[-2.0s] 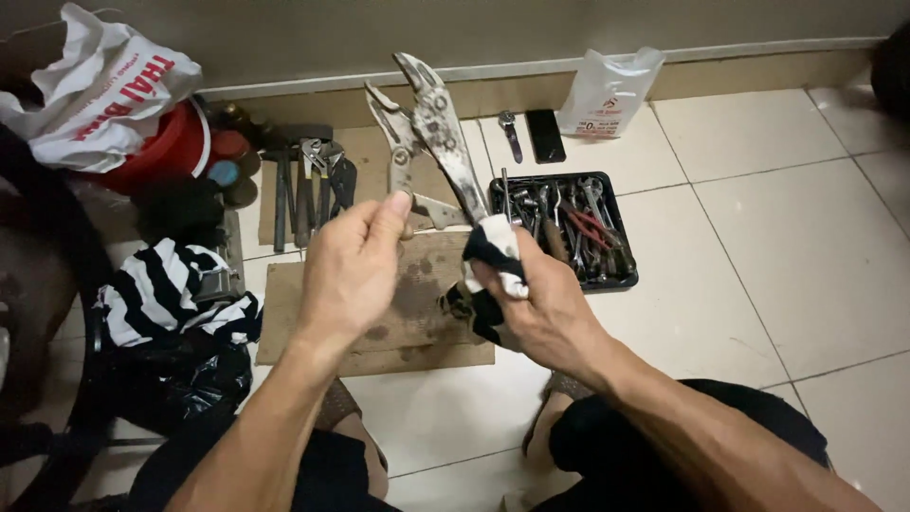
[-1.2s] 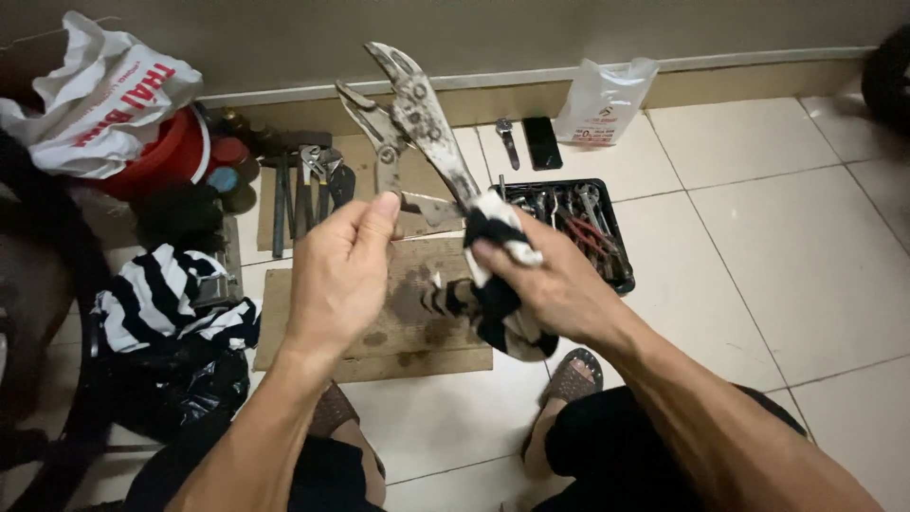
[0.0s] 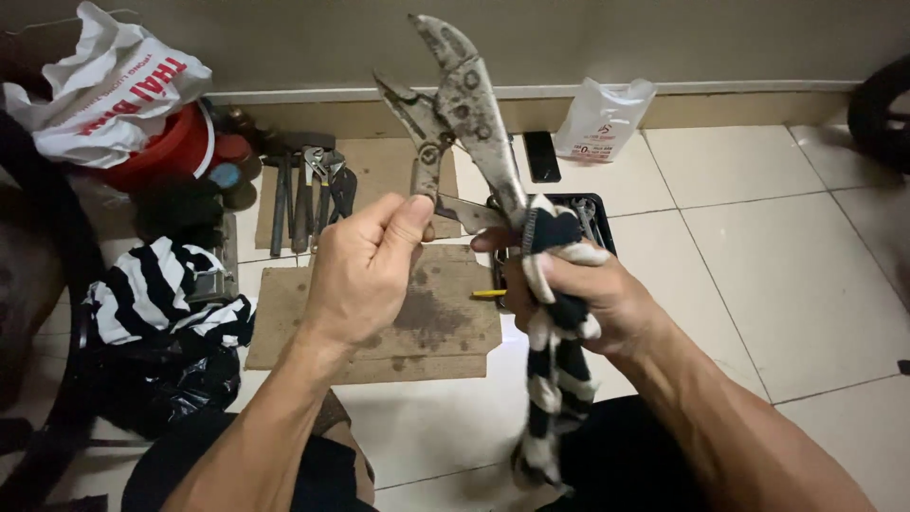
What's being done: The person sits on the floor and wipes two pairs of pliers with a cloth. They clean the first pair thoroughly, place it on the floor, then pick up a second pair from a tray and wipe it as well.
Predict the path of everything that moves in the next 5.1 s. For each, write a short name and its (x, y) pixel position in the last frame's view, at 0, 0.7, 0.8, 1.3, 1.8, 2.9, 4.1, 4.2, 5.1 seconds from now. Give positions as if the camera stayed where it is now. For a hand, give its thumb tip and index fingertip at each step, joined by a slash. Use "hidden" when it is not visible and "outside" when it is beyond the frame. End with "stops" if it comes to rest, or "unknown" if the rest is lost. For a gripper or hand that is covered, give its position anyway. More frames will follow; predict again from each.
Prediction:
silver locking pliers: (466, 159) (466, 155) (449, 140) (497, 192) (498, 183) (473, 166) (522, 246) (514, 242) (473, 178)
black and white striped cloth: (559, 306) (560, 265) (569, 265) (637, 169) (534, 248) (525, 260) (566, 158) (560, 166) (522, 241)
left hand: (421, 203)/(430, 248) (429, 202)/(438, 251) (405, 184)/(425, 238) (457, 220)/(447, 277) (453, 219)/(458, 271) (422, 199)/(434, 250) (480, 262)/(467, 297) (471, 255)/(462, 293) (428, 211)/(441, 263)
right hand: (527, 253)/(494, 254) (580, 201)/(540, 232) (596, 177)/(554, 214) (670, 156)/(641, 205) (504, 229)/(512, 235) (494, 264)/(500, 271) (547, 134)/(554, 175) (546, 151)/(555, 186) (481, 240)/(490, 229)

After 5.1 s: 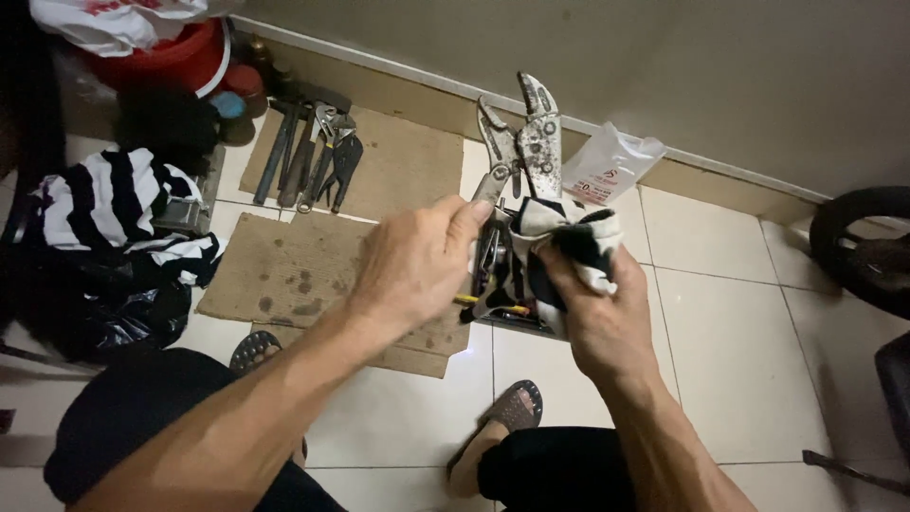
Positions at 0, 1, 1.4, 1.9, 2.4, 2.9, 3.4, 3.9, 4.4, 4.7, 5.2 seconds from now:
silver locking pliers: (529, 185) (475, 226) (499, 217) (510, 223) (554, 229) (558, 226) (514, 236) (494, 213) (490, 223) (485, 237) (445, 229)
black and white striped cloth: (557, 259) (526, 261) (557, 243) (567, 239) (609, 248) (616, 250) (565, 267) (561, 296) (560, 294) (565, 299) (654, 231)
left hand: (478, 204)/(468, 258) (503, 208)/(502, 236) (509, 229)/(490, 277) (524, 230)/(505, 275) (407, 134)/(519, 220) (407, 144)/(527, 210) (520, 243)/(513, 263) (477, 177)/(489, 212) (475, 178)/(493, 229) (509, 195)/(521, 243) (408, 147)/(468, 170)
right hand: (517, 247)/(528, 238) (500, 263)/(519, 231) (538, 239)/(552, 242) (555, 201)/(544, 227) (603, 209)/(601, 235) (604, 215)/(605, 219) (539, 248)/(550, 243) (543, 296)/(540, 285) (523, 280)/(525, 269) (524, 295)/(529, 284) (664, 213)/(664, 200)

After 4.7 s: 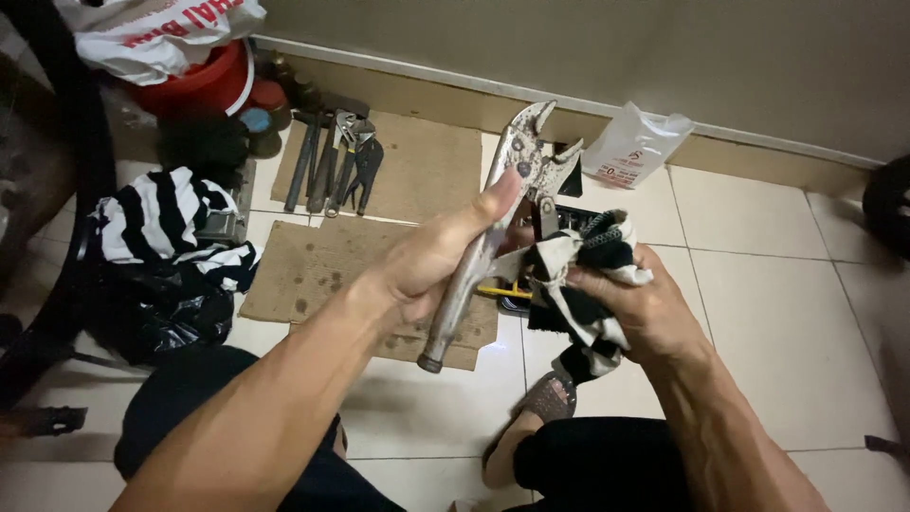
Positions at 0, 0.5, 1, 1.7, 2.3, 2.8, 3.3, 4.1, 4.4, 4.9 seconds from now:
silver locking pliers: (498, 225) (457, 219) (452, 193) (444, 190) (448, 188) (443, 168) (434, 192) (464, 191) (447, 177) (451, 205)
black and white striped cloth: (583, 282) (672, 207) (490, 283) (510, 285) (524, 271) (537, 269) (624, 226) (505, 234) (489, 234) (513, 232)
left hand: (515, 180)/(534, 228) (416, 143)/(477, 160) (490, 165)/(451, 167) (462, 150)/(431, 139) (493, 204)/(417, 141) (485, 178)/(438, 118) (443, 137)/(473, 157) (468, 166)/(488, 225) (427, 128)/(482, 168) (450, 147)/(524, 167)
right hand: (541, 280)/(545, 269) (681, 187)/(681, 174) (482, 305)/(475, 241) (486, 295)/(499, 261) (518, 291)/(527, 240) (504, 279)/(514, 266) (628, 210)/(613, 207) (480, 219)/(482, 213) (477, 204)/(467, 208) (492, 207)/(469, 201)

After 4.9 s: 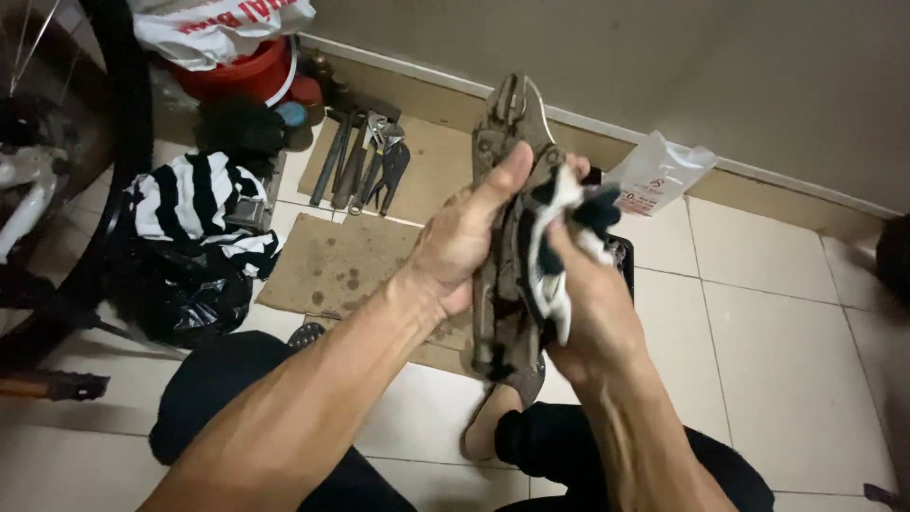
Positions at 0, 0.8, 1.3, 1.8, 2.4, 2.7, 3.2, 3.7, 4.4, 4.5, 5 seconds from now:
silver locking pliers: (509, 213) (476, 162) (497, 162) (451, 147) (465, 165) (480, 178) (500, 208) (512, 229) (522, 254) (520, 249) (491, 191)
black and white striped cloth: (560, 245) (525, 312) (503, 274) (594, 296) (482, 277) (492, 284) (695, 242) (673, 219) (651, 204) (695, 196) (508, 266)
left hand: (519, 159)/(580, 185) (448, 97)/(511, 93) (481, 112)/(547, 103) (425, 75)/(489, 90) (464, 102)/(494, 109) (482, 124)/(517, 144) (537, 196)/(555, 155) (559, 213)/(580, 185) (567, 198)/(591, 223) (563, 190)/(589, 214) (491, 140)/(529, 200)
right hand: (545, 219)/(518, 212) (516, 320)/(502, 291) (477, 281)/(516, 237) (612, 285)/(579, 287) (467, 302)/(520, 199) (472, 303)/(524, 218) (681, 223)/(728, 194) (689, 202)/(657, 201) (629, 210)/(638, 192) (671, 191)/(667, 180) (523, 293)/(510, 247)

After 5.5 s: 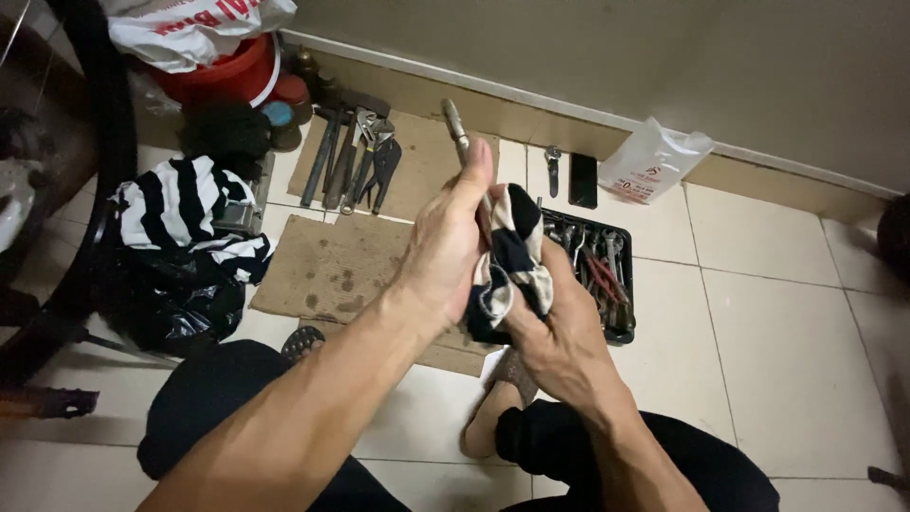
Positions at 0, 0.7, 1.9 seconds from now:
silver locking pliers: (481, 206) (461, 208) (528, 206)
black and white striped cloth: (509, 263) (500, 303) (579, 307)
left hand: (479, 149)/(500, 190) (468, 126)/(481, 161) (588, 239)/(542, 170)
right hand: (498, 283)/(511, 235) (490, 329)/(491, 290) (525, 327)/(543, 297)

